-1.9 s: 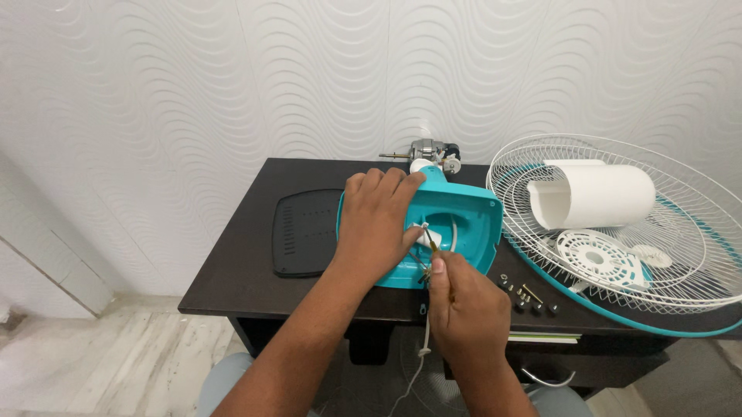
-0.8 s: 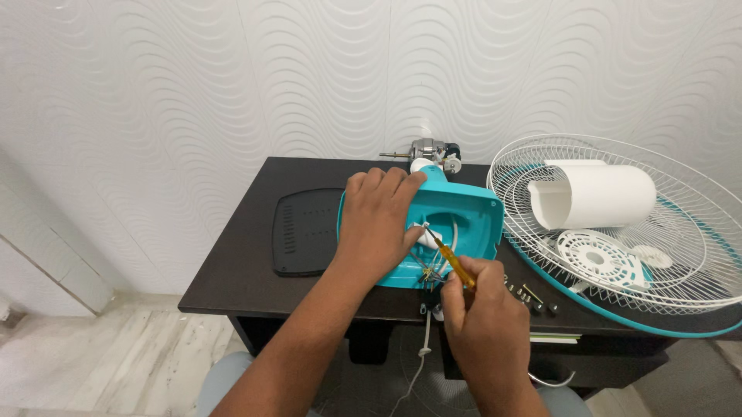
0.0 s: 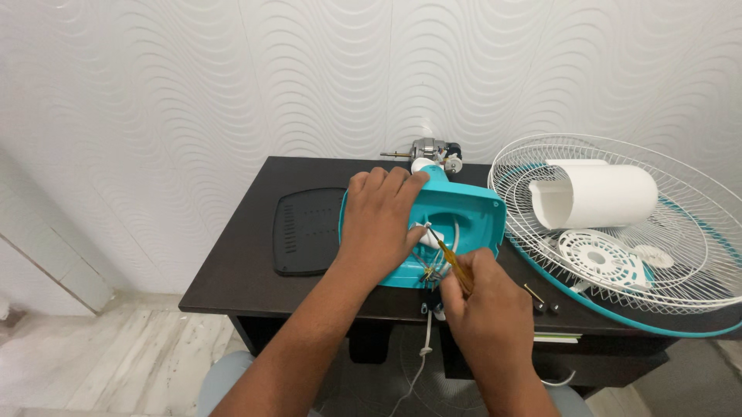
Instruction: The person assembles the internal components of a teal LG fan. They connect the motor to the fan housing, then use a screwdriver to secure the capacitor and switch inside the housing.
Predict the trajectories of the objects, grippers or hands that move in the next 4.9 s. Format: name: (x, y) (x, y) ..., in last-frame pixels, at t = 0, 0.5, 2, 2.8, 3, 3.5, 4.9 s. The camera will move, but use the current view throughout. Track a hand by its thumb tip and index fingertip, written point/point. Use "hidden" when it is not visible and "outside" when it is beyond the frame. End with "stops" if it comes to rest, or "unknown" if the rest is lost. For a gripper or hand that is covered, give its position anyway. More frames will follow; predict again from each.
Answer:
right hand: (444, 273)/(462, 264) (440, 270)/(463, 254) (453, 258)/(463, 274) (444, 268)/(458, 273) (448, 259)/(461, 271) (446, 262)/(462, 259) (451, 251)/(466, 249)

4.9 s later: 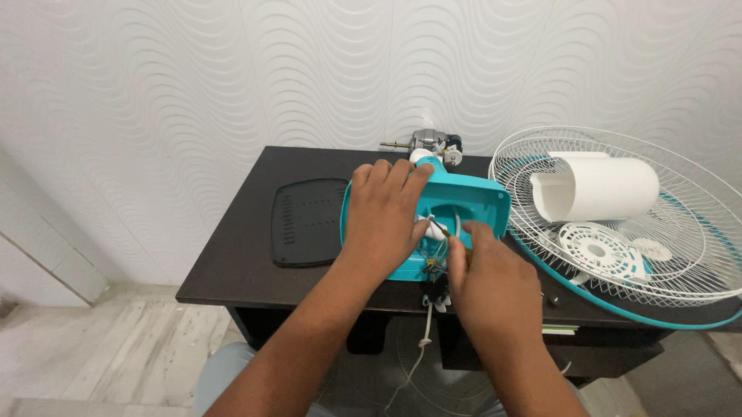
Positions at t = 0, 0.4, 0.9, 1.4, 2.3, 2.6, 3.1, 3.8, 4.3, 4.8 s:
right hand: (452, 241)/(467, 239) (449, 251)/(461, 249) (450, 244)/(468, 246) (450, 252)/(461, 252) (447, 254)/(463, 254) (449, 251)/(458, 257) (445, 255)/(459, 252) (441, 251)/(451, 253) (444, 242)/(449, 248) (447, 244)/(445, 245)

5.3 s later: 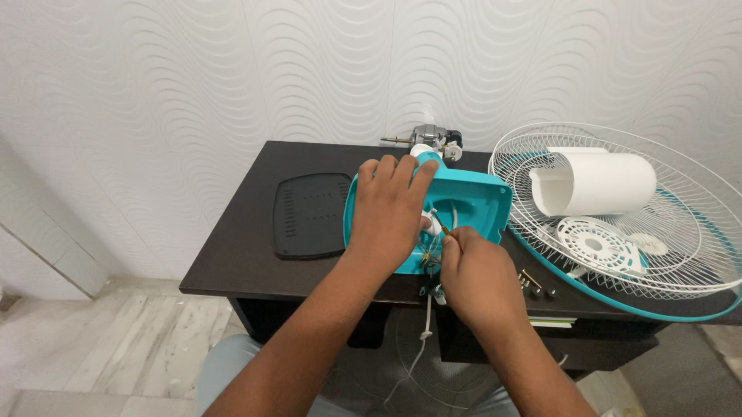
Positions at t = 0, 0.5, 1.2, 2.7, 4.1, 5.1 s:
yellow-handled screwdriver: (446, 232) (445, 233) (462, 240) (481, 235) (471, 248) (466, 240)
left hand: (428, 221)/(432, 161) (428, 224)/(433, 163) (436, 222)/(435, 155) (409, 249)/(425, 214) (438, 237)/(427, 208) (444, 230)/(429, 208)
right hand: (449, 238)/(448, 243) (447, 239)/(444, 249) (452, 245)/(451, 247) (467, 233)/(470, 218) (462, 245)/(476, 246) (456, 242)/(460, 224)

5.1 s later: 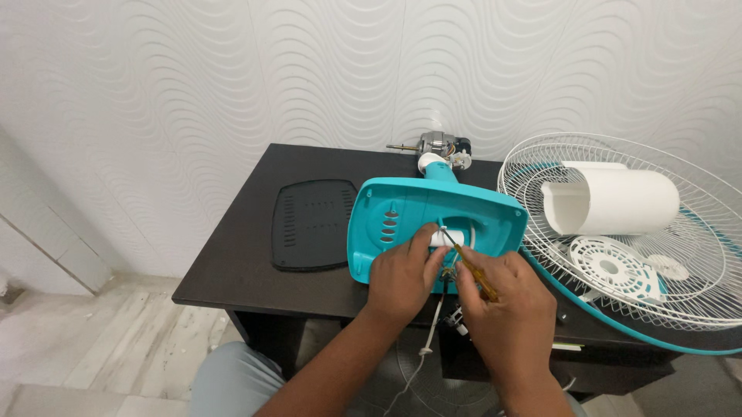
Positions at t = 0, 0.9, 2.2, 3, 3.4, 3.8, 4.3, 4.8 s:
yellow-handled screwdriver: (471, 266) (457, 256) (529, 253) (472, 312) (495, 311) (483, 309) (444, 308) (468, 302)
black push-button switch block: (457, 320) (457, 320) (457, 320) (461, 320) (474, 301) (481, 289) (430, 285) (413, 263)
left hand: (448, 251)/(433, 228) (448, 252)/(441, 229) (443, 253)/(432, 230) (435, 257)/(440, 250) (430, 256)/(436, 248) (421, 262)/(420, 283) (416, 269)/(421, 273) (402, 253)/(419, 239)
right hand: (460, 269)/(465, 249) (456, 266)/(465, 261) (512, 259)/(508, 264) (455, 331)/(466, 284) (475, 307)/(478, 303) (472, 297)/(457, 295) (413, 301)/(420, 281) (440, 293)/(447, 274)

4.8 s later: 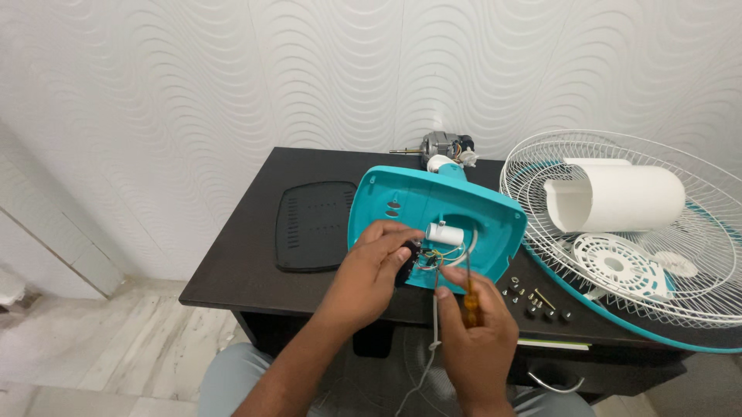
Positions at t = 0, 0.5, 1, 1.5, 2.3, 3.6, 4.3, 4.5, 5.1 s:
yellow-handled screwdriver: (471, 299) (439, 270) (451, 268) (446, 264) (477, 261) (442, 262) (423, 241) (420, 236) (426, 248)
black push-button switch block: (409, 258) (408, 262) (406, 258) (400, 263) (400, 264) (414, 242) (398, 232) (397, 228) (399, 235)
left hand: (403, 251)/(421, 237) (404, 248)/(419, 234) (401, 236)/(408, 238) (397, 241)/(406, 246) (398, 241)/(400, 240) (394, 239)/(395, 274) (389, 229)/(374, 198) (398, 253)/(377, 205) (401, 257)/(381, 211)
right hand: (443, 290)/(449, 272) (409, 275)/(421, 254) (430, 271)/(436, 250) (433, 272)/(443, 261) (450, 264)/(451, 253) (413, 263)/(414, 250) (401, 248)/(430, 214) (397, 245)/(421, 213) (411, 250)/(424, 231)

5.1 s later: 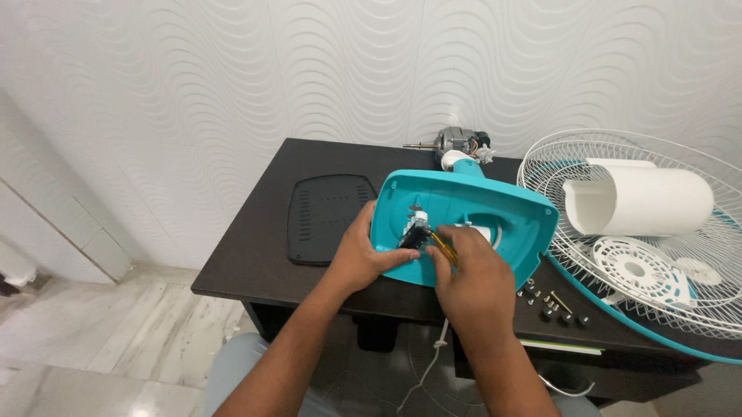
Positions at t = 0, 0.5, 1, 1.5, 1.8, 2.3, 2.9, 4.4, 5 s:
yellow-handled screwdriver: (444, 248) (461, 265) (434, 235) (440, 229) (450, 232) (443, 228) (441, 230) (469, 286) (557, 313)
left hand: (417, 256)/(397, 208) (413, 252)/(394, 209) (414, 251)/(398, 221) (411, 247)/(402, 218) (413, 251)/(405, 216) (412, 246)/(406, 221) (414, 245)/(408, 222) (418, 250)/(408, 230) (418, 249)/(403, 226)
right hand: (428, 249)/(442, 230) (436, 248)/(444, 237) (416, 227)/(425, 204) (424, 228)/(427, 207) (430, 228)/(435, 225) (426, 225)/(434, 220) (422, 225)/(432, 220) (454, 271)/(454, 286) (544, 308)/(551, 296)

